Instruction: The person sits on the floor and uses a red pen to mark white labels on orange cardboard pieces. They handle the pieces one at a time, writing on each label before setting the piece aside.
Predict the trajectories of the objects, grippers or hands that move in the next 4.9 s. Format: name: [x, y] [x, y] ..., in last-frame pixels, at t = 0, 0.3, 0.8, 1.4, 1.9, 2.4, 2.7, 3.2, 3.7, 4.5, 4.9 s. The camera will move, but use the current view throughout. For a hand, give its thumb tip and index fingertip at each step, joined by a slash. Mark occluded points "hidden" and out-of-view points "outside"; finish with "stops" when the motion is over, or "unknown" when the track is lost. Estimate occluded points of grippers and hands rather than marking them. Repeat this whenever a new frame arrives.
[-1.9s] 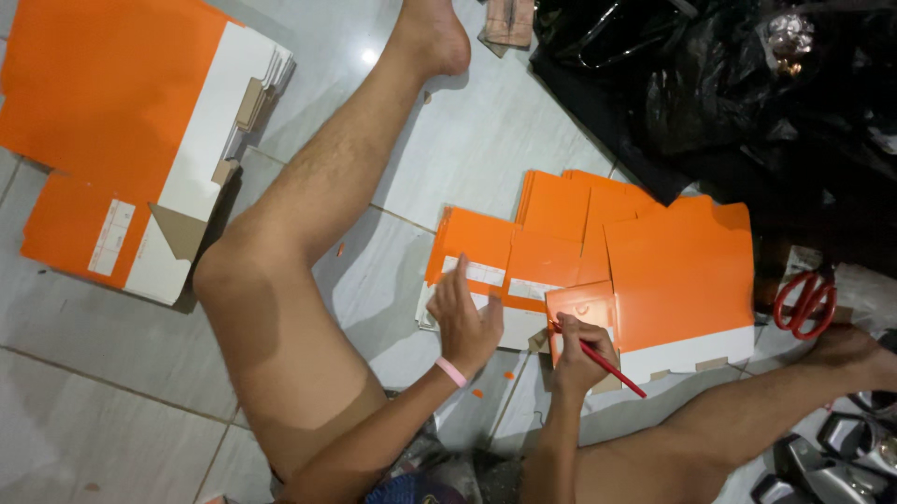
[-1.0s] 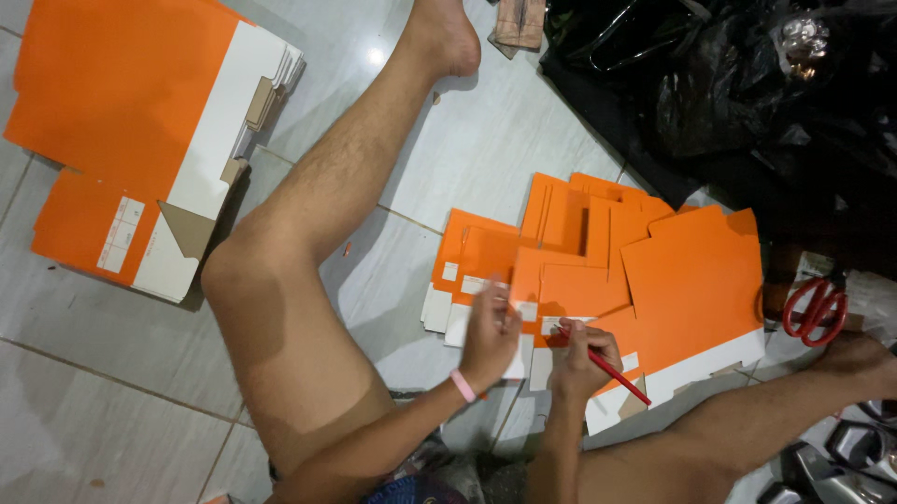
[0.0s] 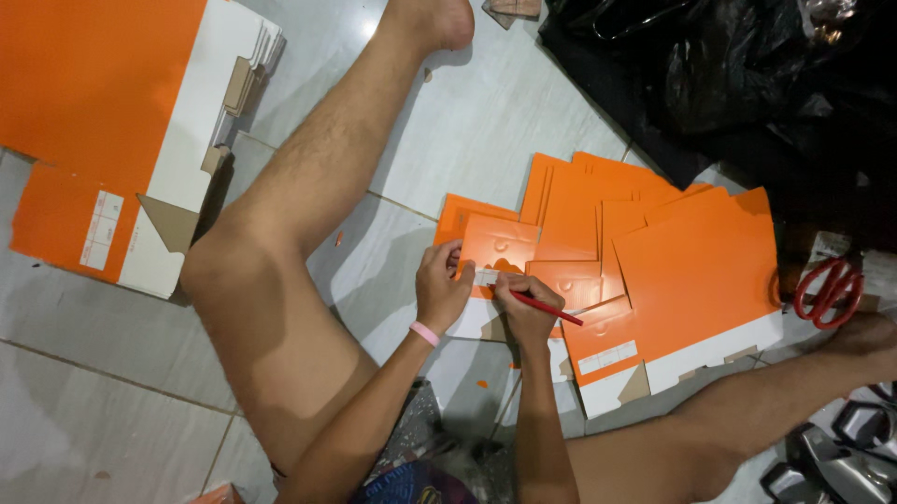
red pen: [538, 305] [535, 304] [538, 304] [543, 304] [545, 303] [547, 304] [548, 304] [546, 303] [560, 311] [564, 312] [714, 370]
orange and white flat cardboard piece: [684, 297] [684, 297] [684, 297] [684, 297] [684, 297] [684, 297] [684, 297] [684, 297] [684, 297] [684, 297] [701, 312]
orange and white flat cardboard piece: [577, 260] [577, 264] [577, 264] [577, 264] [577, 264] [577, 264] [577, 264] [577, 264] [577, 264] [577, 264] [590, 287]
left hand: [469, 262]/[461, 242] [468, 261]/[461, 242] [470, 263]/[463, 244] [470, 263]/[463, 244] [471, 262]/[464, 244] [470, 264]/[465, 246] [471, 264]/[464, 245] [471, 264]/[464, 246] [472, 261]/[466, 244] [473, 264]/[467, 248] [508, 319]/[482, 282]
right hand: [501, 274]/[503, 285] [499, 275]/[501, 283] [501, 275]/[505, 287] [506, 276]/[510, 289] [508, 276]/[512, 290] [508, 278]/[514, 291] [509, 281]/[515, 290] [511, 278]/[515, 292] [527, 279]/[529, 292] [529, 282]/[532, 297] [700, 313]/[700, 316]

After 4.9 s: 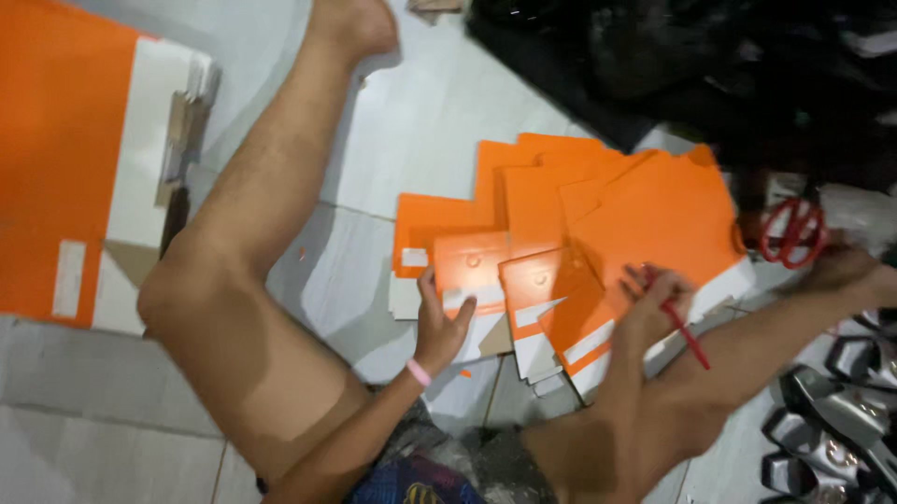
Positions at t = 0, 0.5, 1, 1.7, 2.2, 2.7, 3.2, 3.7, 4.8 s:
red pen: [676, 319] [726, 273] [672, 295] [669, 331] [631, 307] [629, 303] [631, 305] [629, 306] [521, 299]
orange and white flat cardboard piece: [649, 263] [648, 271] [594, 287] [589, 213] [46, 181] [68, 198] stops
orange and white flat cardboard piece: [612, 273] [628, 273] [595, 281] [583, 233] hidden hidden hidden hidden hidden
orange and white flat cardboard piece: [605, 256] [612, 260] [584, 270] [587, 234] hidden hidden hidden hidden hidden
orange and white flat cardboard piece: [549, 258] [569, 267] [571, 264] [581, 245] hidden hidden hidden hidden hidden
orange and white flat cardboard piece: hidden hidden hidden [558, 297] [561, 250] [565, 245] [563, 253] [568, 251] [568, 242]
orange and white flat cardboard piece: [512, 231] [512, 231] [512, 231] [512, 231] [512, 231] [512, 231] [540, 242] [549, 247] hidden
left hand: [470, 300]/[440, 268] [484, 318]/[481, 303] [518, 328]/[481, 294] [370, 272]/[350, 273] outside [347, 265]/[324, 230] [409, 259]/[418, 257] [412, 259]/[398, 234] [432, 239]/[417, 214]
right hand: [655, 265]/[657, 269] [726, 247]/[749, 236] [672, 281]/[683, 281] [679, 305]/[678, 269] [610, 285]/[655, 278] [604, 294]/[647, 292] [618, 297]/[637, 287] [627, 293]/[652, 284] [481, 268]/[489, 277]

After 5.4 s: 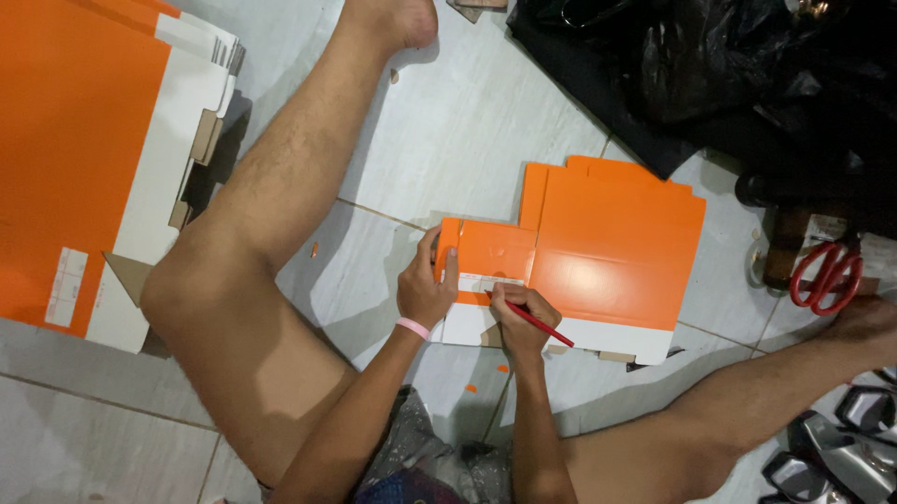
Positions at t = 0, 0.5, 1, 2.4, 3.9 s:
red pen: [531, 319] [537, 320] [536, 318] [546, 317] [568, 319]
right hand: [497, 285]/[500, 295] [499, 285]/[503, 300] [502, 287]/[504, 299] [506, 286]/[508, 300] [530, 287]/[532, 305]

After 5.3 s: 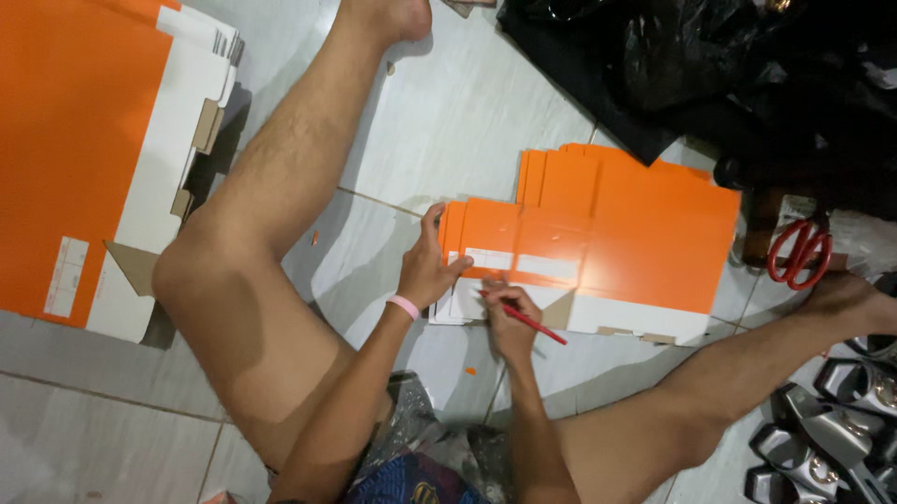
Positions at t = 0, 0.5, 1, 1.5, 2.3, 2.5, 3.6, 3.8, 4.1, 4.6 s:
red pen: [526, 319] [540, 293] [532, 282] [535, 281] [537, 281] [538, 280] [542, 281] [542, 280] [543, 281] [556, 286]
left hand: [472, 258]/[440, 201] [450, 227]/[445, 198] stops
right hand: [489, 285]/[492, 288] [500, 262]/[509, 265] [496, 253]/[499, 263] [498, 254]/[501, 264] [501, 254]/[506, 266] [502, 254]/[506, 268] [506, 256]/[510, 269] [504, 257]/[509, 270] [506, 258]/[511, 271] [521, 256]/[526, 271]

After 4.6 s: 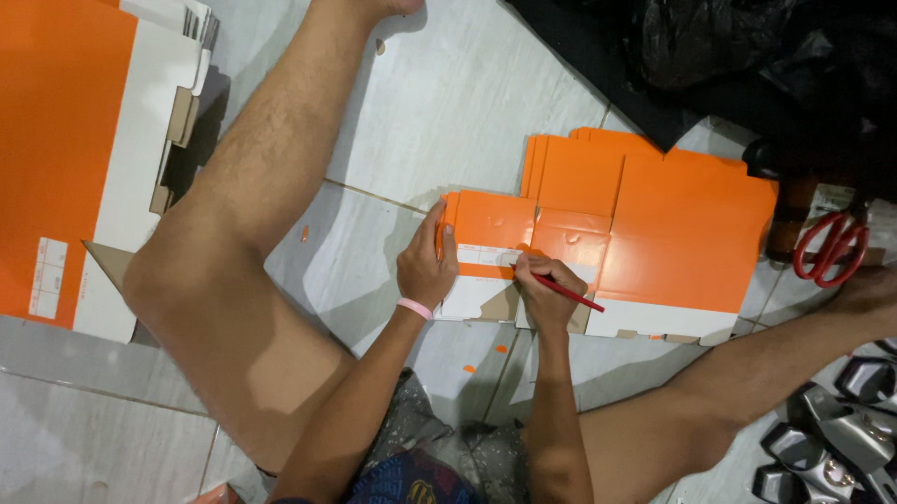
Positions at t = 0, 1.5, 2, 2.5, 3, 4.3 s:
red pen: [559, 288] [523, 294] [561, 308] [531, 284] stops
orange and white flat cardboard piece: [586, 242] [621, 256] [655, 253] stops
left hand: [447, 228]/[441, 198] [470, 266]/[429, 194] [456, 267]/[435, 198] [447, 224]/[447, 201] stops
right hand: [522, 255]/[527, 271] [477, 258]/[488, 282] [514, 267]/[519, 284] [492, 252]/[496, 265] [496, 254]/[499, 267] [500, 253]/[503, 268]

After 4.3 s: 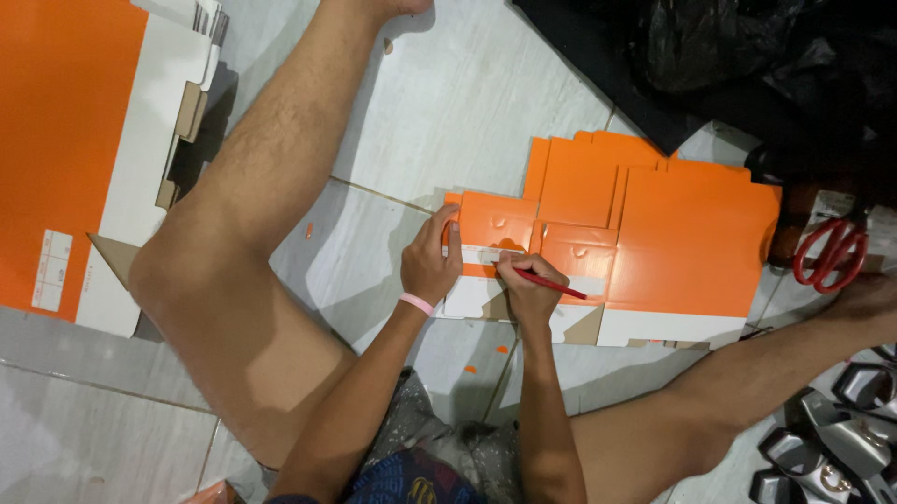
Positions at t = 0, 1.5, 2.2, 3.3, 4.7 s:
red pen: [541, 281] [546, 282] [563, 289] [590, 315] [513, 283]
orange and white flat cardboard piece: [587, 241] [587, 241] [587, 241] [598, 247] [627, 254]
left hand: [455, 224]/[455, 203] [453, 227]/[455, 206] [454, 225]/[456, 205] [464, 251]/[454, 204] [443, 217]/[440, 198]
right hand: [504, 252]/[507, 267] [506, 255]/[510, 271] [527, 259]/[530, 278] [553, 273]/[555, 290] [473, 256]/[478, 267]

